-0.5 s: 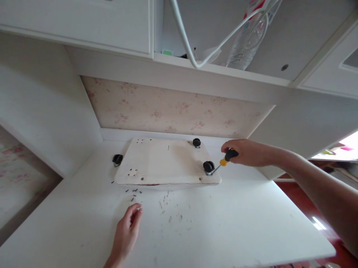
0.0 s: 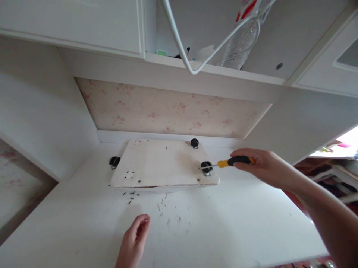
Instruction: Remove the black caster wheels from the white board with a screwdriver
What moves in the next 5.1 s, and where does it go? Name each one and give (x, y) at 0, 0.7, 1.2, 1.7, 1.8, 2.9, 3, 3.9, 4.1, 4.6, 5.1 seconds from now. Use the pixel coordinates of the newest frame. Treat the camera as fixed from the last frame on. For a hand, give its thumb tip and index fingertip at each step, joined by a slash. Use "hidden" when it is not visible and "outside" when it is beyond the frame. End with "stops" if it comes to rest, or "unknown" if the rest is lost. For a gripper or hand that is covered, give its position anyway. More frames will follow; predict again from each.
yellow and black screwdriver: (227, 163) (184, 208) (189, 207) (195, 207) (206, 203) (209, 160) (210, 160) (211, 162) (211, 162) (211, 158) (214, 158)
small dark screw: (199, 169) (151, 183) (142, 192) (128, 191) (122, 192) hidden hidden hidden hidden hidden hidden
left hand: (151, 222)/(151, 223) (152, 198)/(154, 202) (142, 193)/(145, 198) (128, 192)/(129, 194) (121, 193)/(121, 195) (107, 188)/(108, 187) (108, 188)/(109, 186) (116, 186)/(121, 192) (116, 185)/(120, 193) (121, 186)/(122, 193) (120, 186)/(122, 193)
right hand: (235, 163)/(231, 158) (198, 216)/(196, 208) unknown

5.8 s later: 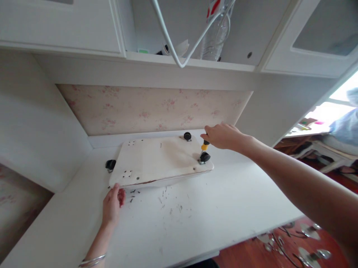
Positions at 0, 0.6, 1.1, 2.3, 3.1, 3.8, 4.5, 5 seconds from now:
left hand: (119, 185)/(123, 192) (119, 184)/(123, 192) (119, 184)/(123, 192) (120, 188)/(123, 192) (120, 189)/(124, 193) (123, 189)/(125, 195) (128, 191)/(128, 194) (130, 192)/(129, 193)
right hand: (203, 137)/(207, 135) (205, 140)/(204, 137) (208, 143)/(204, 138) (201, 134)/(209, 134) (198, 134)/(204, 133) (205, 138)/(201, 138) (200, 136)/(201, 136) unknown

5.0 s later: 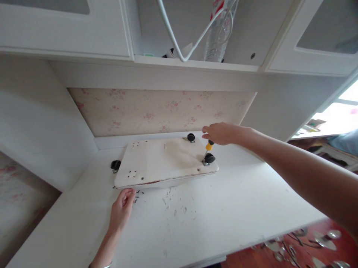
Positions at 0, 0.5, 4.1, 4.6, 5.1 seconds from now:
small dark screw: (204, 161) (204, 161) (126, 189) (115, 190) hidden
left hand: (135, 192)/(134, 193) (137, 192)/(135, 193) (127, 192)/(128, 192) (115, 190)/(117, 190) (112, 191)/(113, 190)

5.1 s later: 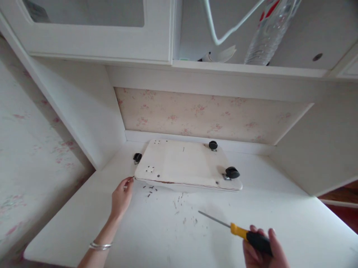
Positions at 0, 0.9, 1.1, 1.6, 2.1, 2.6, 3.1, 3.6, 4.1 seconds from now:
yellow and black screwdriver: hidden (255, 171) (257, 168) (263, 168) (264, 168) (273, 172) (255, 169) (262, 170) (257, 165)
left hand: (132, 180)/(133, 179) (139, 185)/(139, 183) (140, 185)/(139, 183) (141, 187)/(140, 185) (141, 188)/(140, 185) (143, 188)/(141, 186) (143, 188)/(142, 186) stops

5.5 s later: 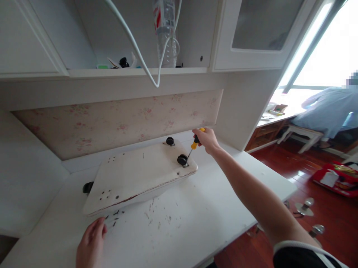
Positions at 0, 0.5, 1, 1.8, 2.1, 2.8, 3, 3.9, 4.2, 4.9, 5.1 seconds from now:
right hand: (194, 131)/(194, 135) (185, 137)/(189, 134) (180, 132)/(187, 130) (188, 137)/(190, 134) (186, 134)/(192, 133) (184, 134)/(193, 133) (189, 136)/(190, 133) (186, 132)/(192, 131) (187, 138)/(187, 134) (182, 130)/(187, 130) (188, 134)/(186, 132)

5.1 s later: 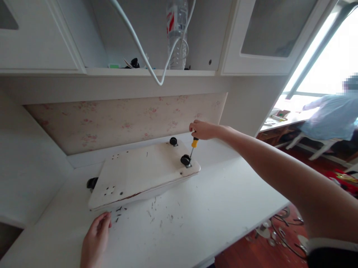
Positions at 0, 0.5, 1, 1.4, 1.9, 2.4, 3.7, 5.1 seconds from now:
right hand: (193, 135)/(191, 132) (196, 137)/(191, 133) (194, 139)/(189, 133) (194, 137)/(190, 132) (194, 139)/(189, 132) (192, 141)/(190, 133) (191, 138)/(191, 135) (205, 136)/(198, 132)

